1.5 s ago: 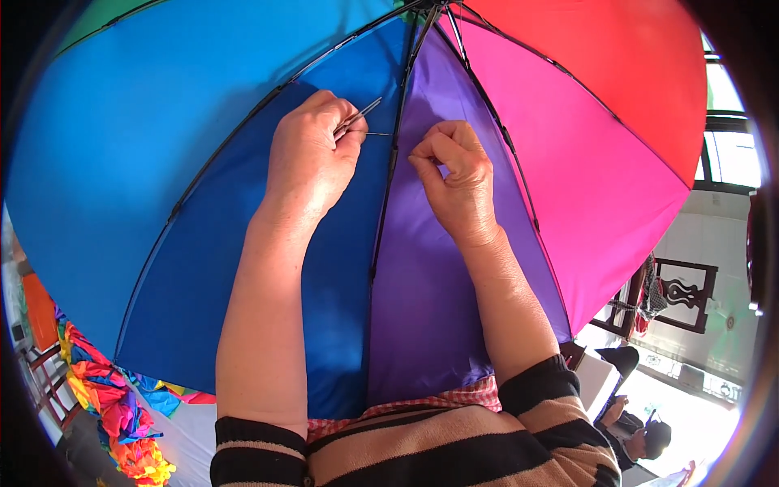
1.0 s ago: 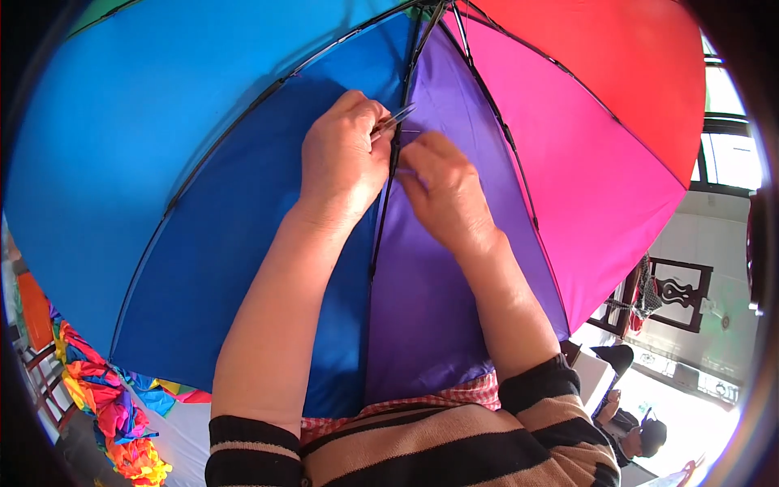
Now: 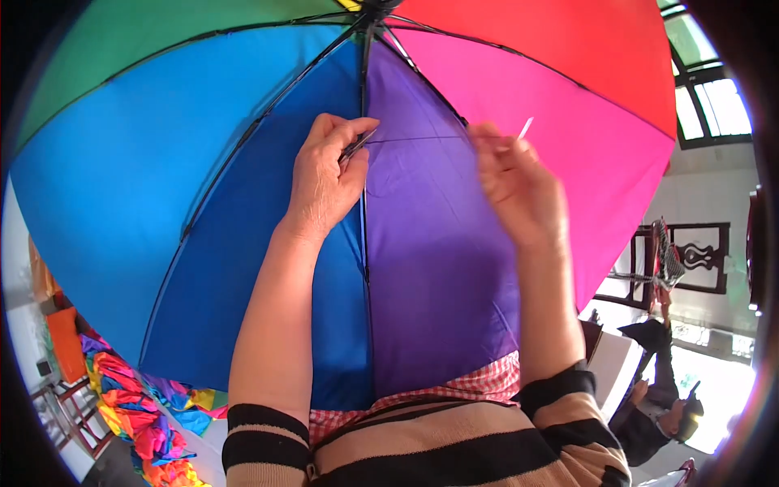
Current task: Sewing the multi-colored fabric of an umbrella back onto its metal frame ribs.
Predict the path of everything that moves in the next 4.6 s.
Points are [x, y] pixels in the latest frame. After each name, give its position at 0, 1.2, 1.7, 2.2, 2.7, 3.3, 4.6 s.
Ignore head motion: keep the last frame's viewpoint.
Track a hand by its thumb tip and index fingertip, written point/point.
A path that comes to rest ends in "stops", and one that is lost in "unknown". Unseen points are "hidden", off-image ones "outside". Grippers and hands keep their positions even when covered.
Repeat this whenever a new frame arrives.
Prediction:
rainbow umbrella: [365, 152] [368, 130] [354, 136] [366, 140] [349, 216] [355, 247] [349, 255]
metal thread snips: [357, 145] [323, 101] [355, 141] [344, 138] [350, 248] [315, 263] [312, 267]
sewing needle with dark thread: [523, 130] hidden [618, 142] [650, 166] [528, 238] [380, 305] [367, 274]
left hand: [361, 151]/[371, 127] [349, 113]/[346, 116] [355, 143]/[354, 134] [324, 142]/[327, 134] [348, 245]/[331, 239] [348, 269]/[341, 267] [352, 276]/[349, 263]
right hand: [533, 138]/[529, 134] [390, 129]/[390, 120] [631, 153]/[630, 149] [686, 177]/[686, 166] [610, 217]/[613, 210] [398, 301]/[397, 299] [383, 271]/[382, 270]

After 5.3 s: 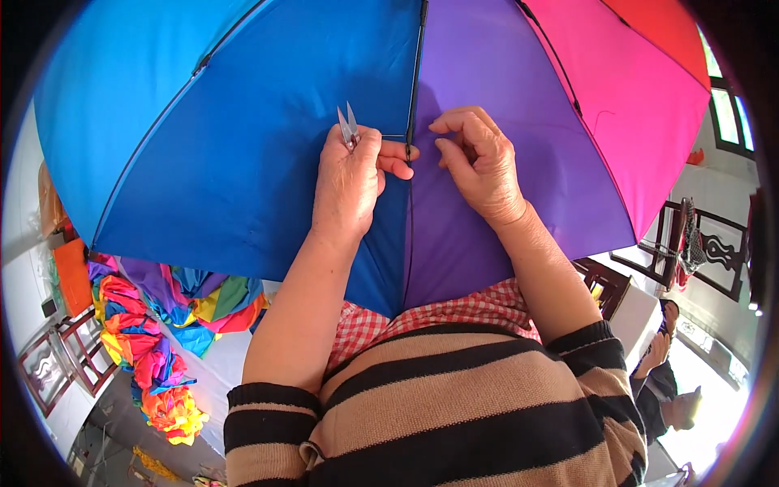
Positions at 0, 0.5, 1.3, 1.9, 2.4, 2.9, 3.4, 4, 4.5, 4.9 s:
rainbow umbrella: [377, 122] [381, 126] [399, 117] [405, 115] [400, 116] [398, 120] [383, 116] [379, 122] [381, 127] [388, 120]
sewing needle with dark thread: [393, 136] [398, 136] [690, 169] [421, 99] [412, 141] [404, 137] [393, 136] [395, 137] [410, 137] [424, 133]
left hand: [372, 118]/[381, 135] [380, 121]/[389, 138] [406, 145]/[382, 128] [387, 135]/[390, 131] [385, 133]/[388, 131] [384, 129]/[386, 130] [375, 126]/[385, 140] [375, 123]/[388, 140] [398, 130]/[403, 137] [398, 135]/[402, 141]
right hand: [447, 140]/[441, 128] [445, 141]/[439, 131] [688, 174]/[678, 151] [443, 108]/[445, 105] [431, 147]/[434, 143] [419, 144]/[424, 127] [431, 155]/[439, 125] [433, 156]/[443, 126] [444, 149]/[444, 121] [455, 133]/[446, 125]

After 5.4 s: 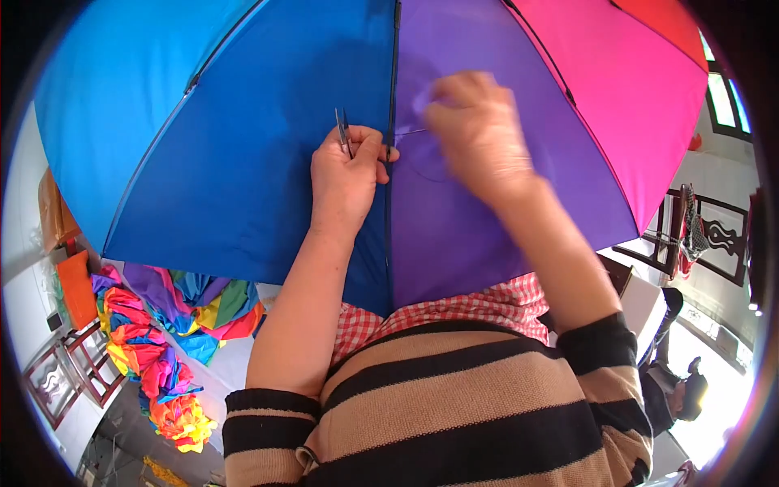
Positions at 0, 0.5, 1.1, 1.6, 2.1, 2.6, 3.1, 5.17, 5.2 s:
rainbow umbrella: [371, 122] [378, 110] [381, 100] [372, 104] [370, 107] [398, 86] [380, 36] [373, 13] [374, 12]
metal thread snips: [343, 134] [372, 133] [315, 114] [385, 134] [371, 129] [380, 114] [221, 82] [307, 5] [309, 8]
sewing needle with dark thread: [413, 131] [705, 165] [374, 104] [605, 96] [679, 117] [721, 157] [507, 154] outside outside
left hand: [381, 139]/[376, 137] [389, 143]/[374, 120] [362, 110]/[363, 116] [385, 134]/[380, 130] [364, 143]/[361, 132] [369, 138]/[363, 124] [224, 89]/[209, 70] outside outside/[337, 2]
right hand: [459, 116]/[454, 113] [722, 163]/[716, 145] [397, 153]/[392, 145] [592, 86]/[586, 82] [679, 119]/[673, 109] [714, 156]/[709, 147] [528, 158]/[532, 158] [409, 7]/[414, 3] [409, 7]/[413, 3]

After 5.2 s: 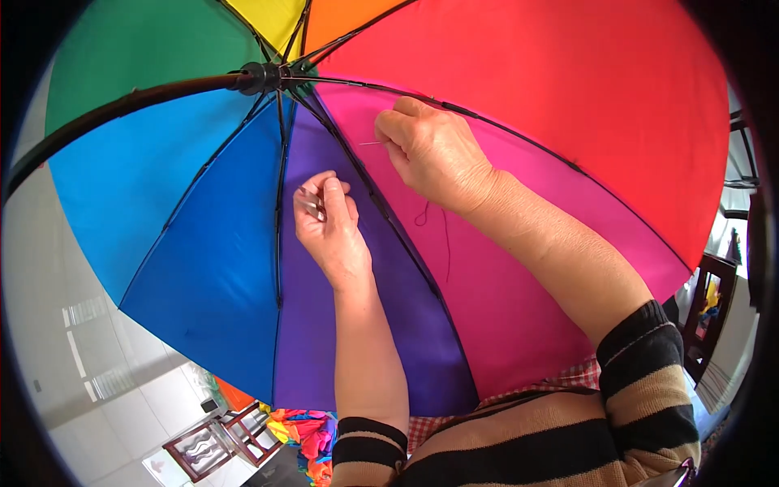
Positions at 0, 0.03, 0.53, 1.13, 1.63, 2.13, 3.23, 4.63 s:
rainbow umbrella: [371, 170] [371, 170] [367, 171] [378, 175] [375, 186] stops
metal thread snips: [313, 205] [316, 208] [308, 222] [346, 210] [338, 212] [327, 218] [315, 217] [337, 202]
sewing needle with dark thread: [370, 144] [369, 142] [392, 171] [385, 168] [370, 158] [370, 180] [351, 195] [370, 181]
left hand: [331, 177]/[333, 179] [333, 179]/[335, 182] [327, 192]/[326, 191] [371, 191]/[355, 193] [375, 201]/[360, 209] [350, 195]/[345, 198] [344, 201]/[343, 205] [365, 187]/[357, 186]
right hand: [398, 141]/[398, 137] [398, 141]/[397, 137] [419, 160]/[417, 159] [411, 163]/[412, 159] [400, 167]/[395, 155] [398, 183]/[392, 172] [381, 165]/[381, 161] [388, 167]/[383, 163]

